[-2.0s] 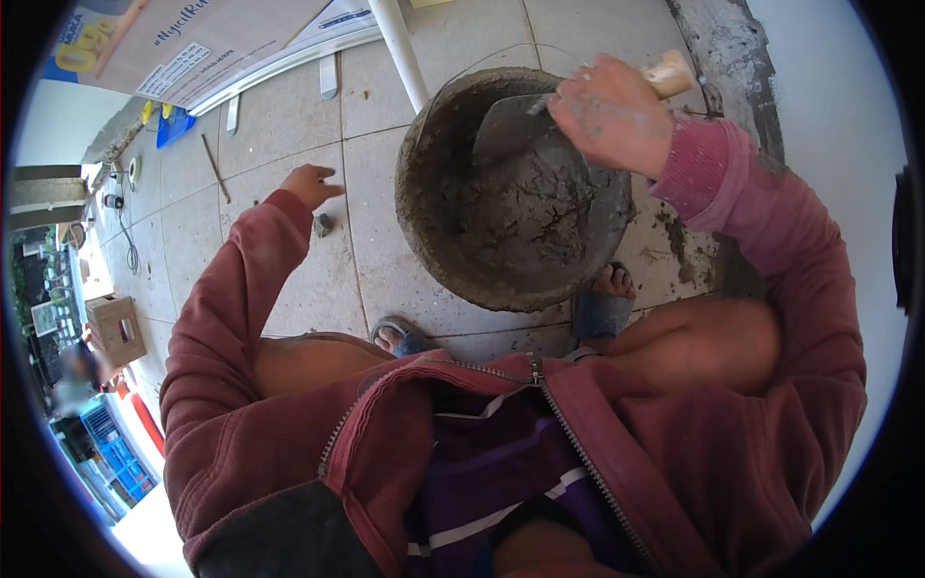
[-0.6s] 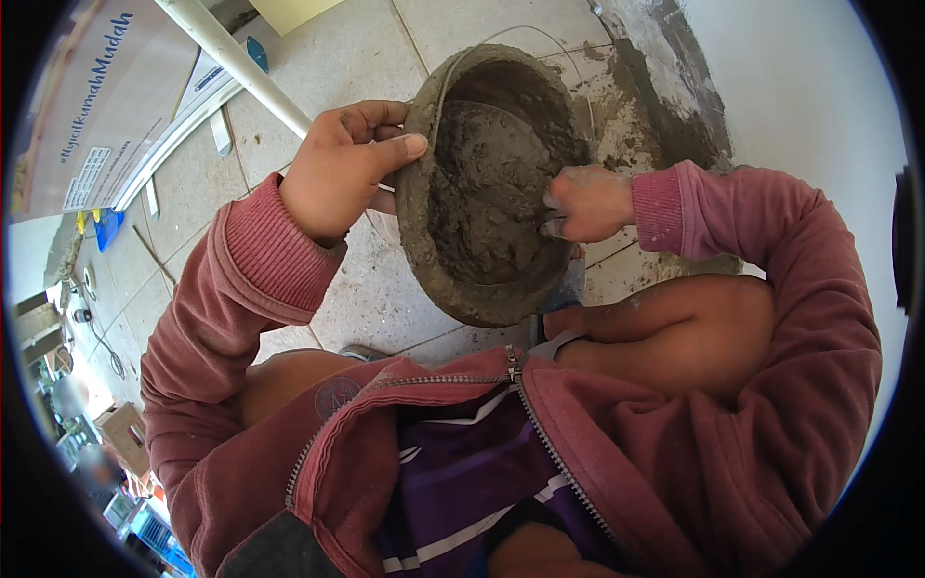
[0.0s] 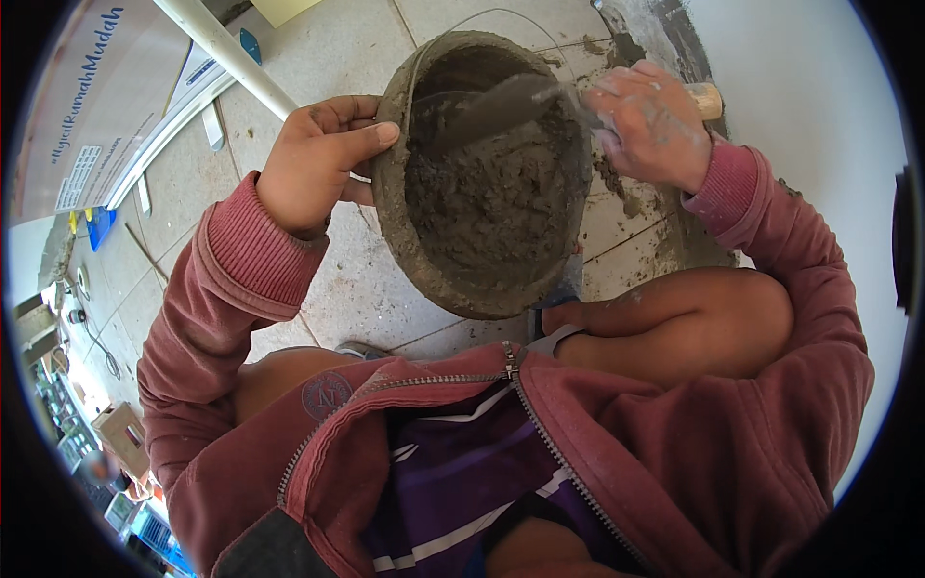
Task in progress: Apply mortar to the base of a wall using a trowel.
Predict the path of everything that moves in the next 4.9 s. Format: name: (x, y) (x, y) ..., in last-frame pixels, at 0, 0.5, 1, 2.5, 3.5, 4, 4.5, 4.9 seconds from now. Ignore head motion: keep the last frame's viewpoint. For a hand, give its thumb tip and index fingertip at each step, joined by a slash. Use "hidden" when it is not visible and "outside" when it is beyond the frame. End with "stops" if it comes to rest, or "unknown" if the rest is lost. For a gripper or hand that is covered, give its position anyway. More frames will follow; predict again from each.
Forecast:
mortar-coated bucket with wire handle: (481, 175) (488, 176) (480, 176) (395, 194) (381, 221) (389, 219) (384, 220) (380, 219)
wooden-handled trowel: (538, 98) (548, 227) (561, 112) (633, 89) (609, 69) (629, 58) (610, 47) (619, 77)
left hand: (395, 125)/(398, 117) (410, 129)/(411, 124) (391, 125)/(394, 122) (279, 185)/(294, 170) (271, 203)/(277, 192) stops
right hand: (601, 135)/(590, 110) (573, 239)/(578, 226) (620, 156)/(606, 124) (639, 104)/(631, 115) (601, 106)/(611, 98) (617, 89)/(624, 89) (597, 75)/(606, 75) (606, 103)/(619, 97)

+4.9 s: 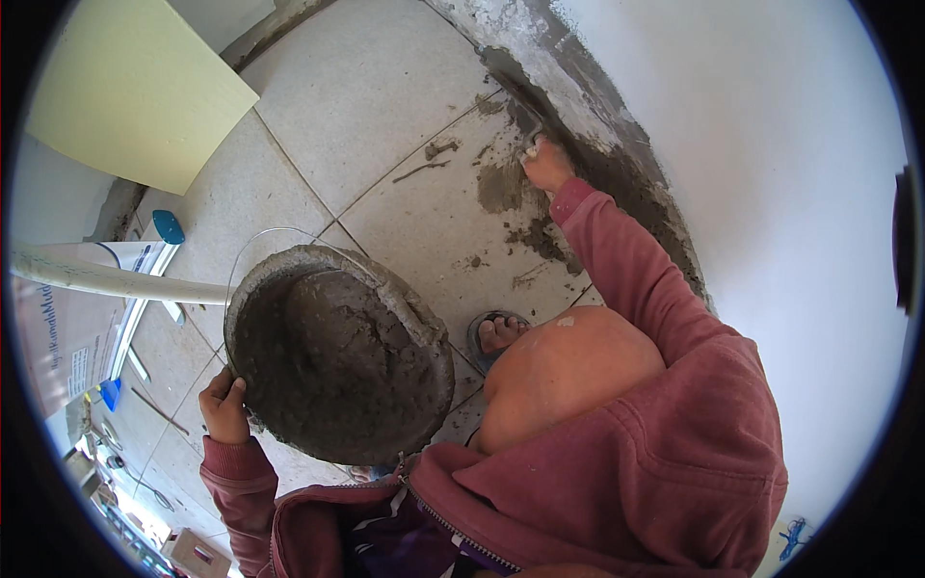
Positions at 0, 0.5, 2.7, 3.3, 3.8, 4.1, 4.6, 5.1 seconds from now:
mortar-coated bucket with wire handle: (338, 354) (339, 354) (370, 358) (335, 343) (335, 338) (331, 343) stops
wooden-handled trowel: (532, 118) (542, 135) (415, 311) (462, 315) (554, 197) (540, 151) (527, 127) (554, 130)
left hand: (241, 383)/(240, 367) (238, 381)/(238, 366) (282, 395)/(272, 353) (231, 382)/(230, 363) stops
right hand: (525, 154)/(537, 139) (537, 163)/(547, 158) (469, 307)/(465, 295) (516, 304)/(510, 299) (574, 221)/(571, 231) (546, 210)/(552, 195) (525, 160)/(532, 151) (547, 177)/(557, 160)

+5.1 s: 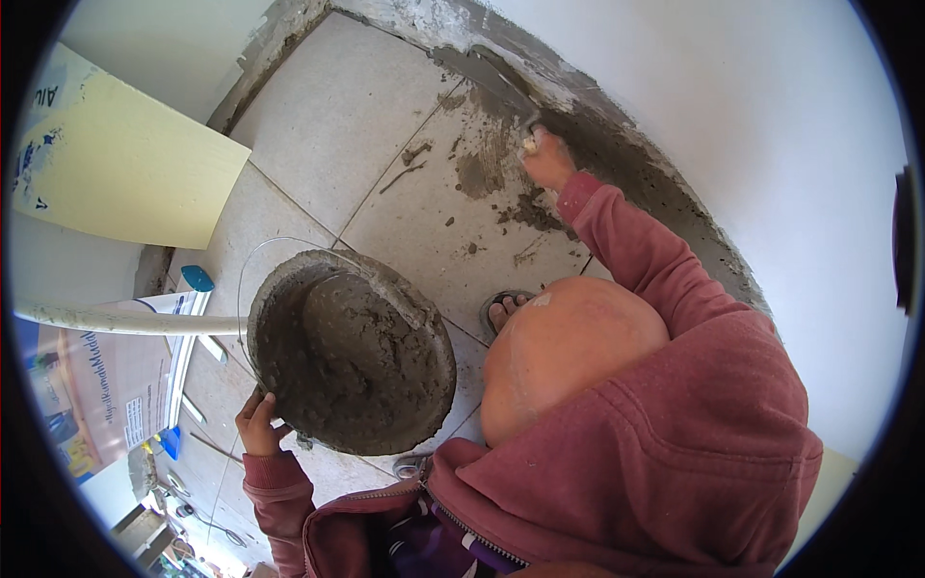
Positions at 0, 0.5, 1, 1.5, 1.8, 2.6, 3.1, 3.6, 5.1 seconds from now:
wooden-handled trowel: (517, 107) (539, 137) (529, 124) (474, 100) (468, 83) (507, 124) (566, 169) (575, 164) (500, 97)
right hand: (522, 153)/(530, 134) (552, 181)/(558, 163) (536, 171)/(540, 153) (488, 149)/(492, 134) (471, 123)/(477, 111) (512, 160)/(517, 143) (572, 208)/(577, 189) (583, 208)/(588, 189) (507, 133)/(514, 122)

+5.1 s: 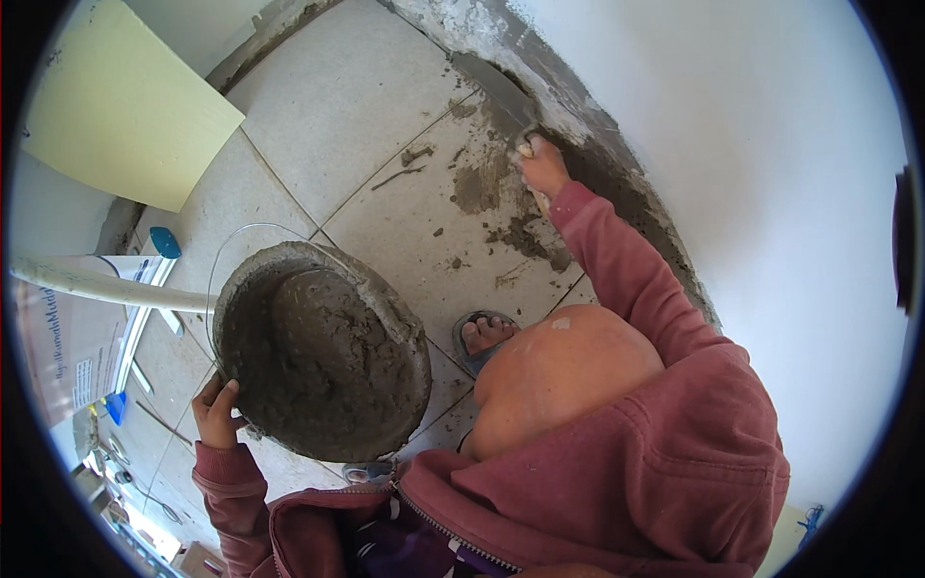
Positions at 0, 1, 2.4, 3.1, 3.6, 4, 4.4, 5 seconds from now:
mortar-coated bucket with wire handle: (321, 351) (336, 351) (328, 347) (331, 353) (343, 353) (341, 343) stops
wooden-handled trowel: (513, 116) (366, 267) (464, 84) (367, 278) (428, 334) (414, 304) (513, 79) (471, 80)
left hand: (228, 383)/(229, 369) (249, 378)/(242, 344) (236, 388)/(235, 365) (246, 380)/(237, 341) (272, 379)/(254, 337) (243, 396)/(237, 358) (229, 390)/(230, 367) (234, 372)/(236, 360)
right hand: (513, 153)/(521, 143) (429, 269)/(406, 249) (484, 104)/(479, 115) (426, 261)/(406, 253) (466, 323)/(468, 304) (466, 297)/(456, 267) (534, 104)/(530, 114) (468, 126)/(481, 120)

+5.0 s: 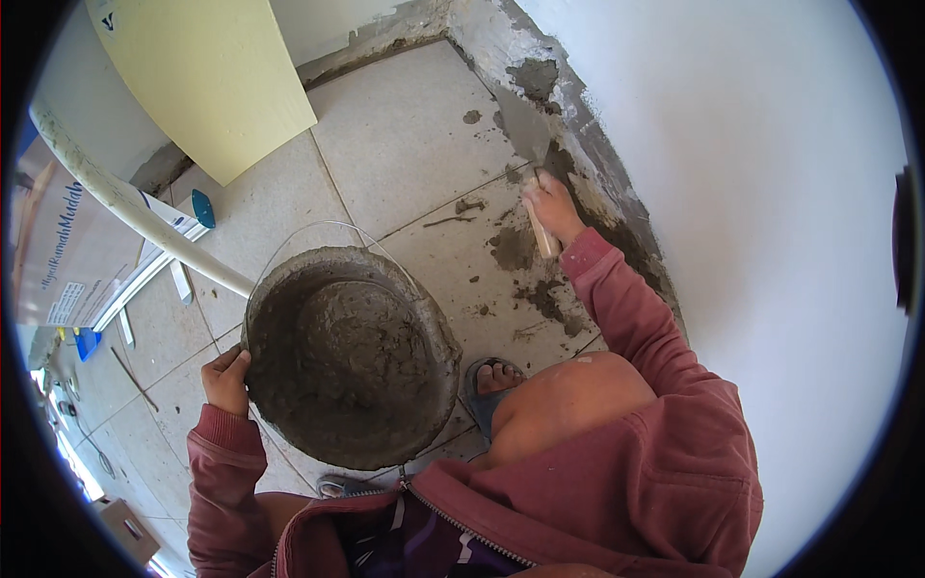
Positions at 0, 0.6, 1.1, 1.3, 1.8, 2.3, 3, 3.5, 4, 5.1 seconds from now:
mortar-coated bucket with wire handle: (351, 358) (351, 360) (353, 359) (354, 358) (354, 360) (371, 352) (392, 356) (399, 358) (394, 356) (388, 354)
wooden-handled trowel: (528, 152) (551, 121) (545, 116) (562, 121) (584, 157) (423, 280) (468, 357) (478, 309) (491, 373) (436, 377)
left hand: (245, 357)/(248, 347) (246, 359)/(249, 351) (247, 360)/(252, 352) (248, 358)/(251, 349) (248, 359)/(251, 351) (274, 357)/(266, 326) (316, 360)/(302, 320) (323, 364)/(305, 322) (311, 359)/(296, 321) (288, 384)/(273, 340)
right hand: (517, 191)/(528, 188) (544, 140)/(545, 142) (535, 147)/(537, 147) (539, 144)/(540, 144) (547, 188)/(553, 191) (495, 300)/(480, 278) (505, 346)/(516, 330) (522, 319)/(532, 300) (524, 347)/(540, 329) (473, 370)/(489, 356)

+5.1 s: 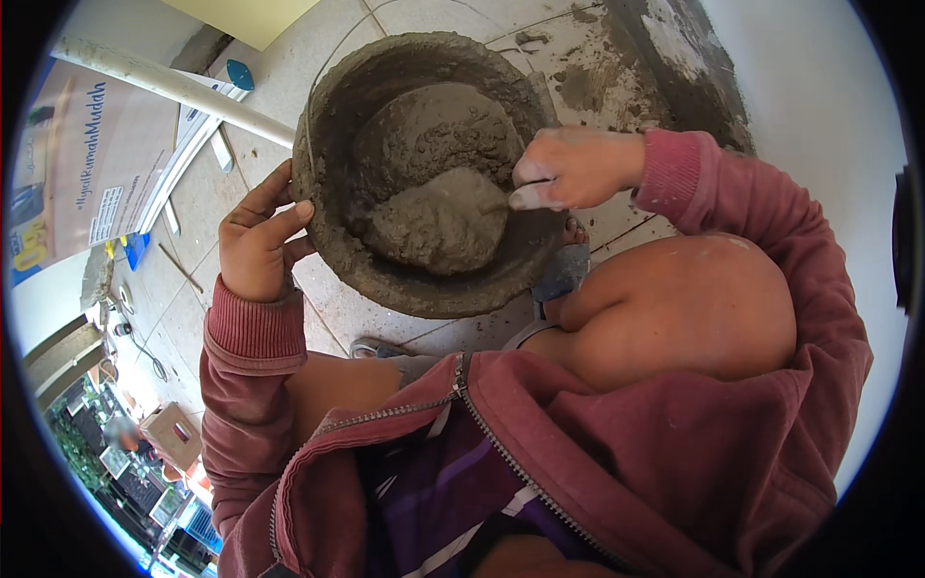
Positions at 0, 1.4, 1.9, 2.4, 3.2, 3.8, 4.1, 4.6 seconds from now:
mortar-coated bucket with wire handle: (428, 175) (396, 200) stops
wooden-handled trowel: (484, 210) (510, 86) (609, 84) (591, 2) (614, 8) (617, 10) outside outside
left hand: (305, 207)/(297, 164) (271, 246)/(282, 204) (270, 239)/(285, 203) (273, 240)/(287, 206) (277, 241)/(292, 204) stops
right hand: (528, 202)/(549, 192) (557, 65)/(561, 76) (635, 98)/(635, 109) (580, 28)/(587, 24) (610, 38)/(620, 30) (616, 40)/(629, 29) outside outside

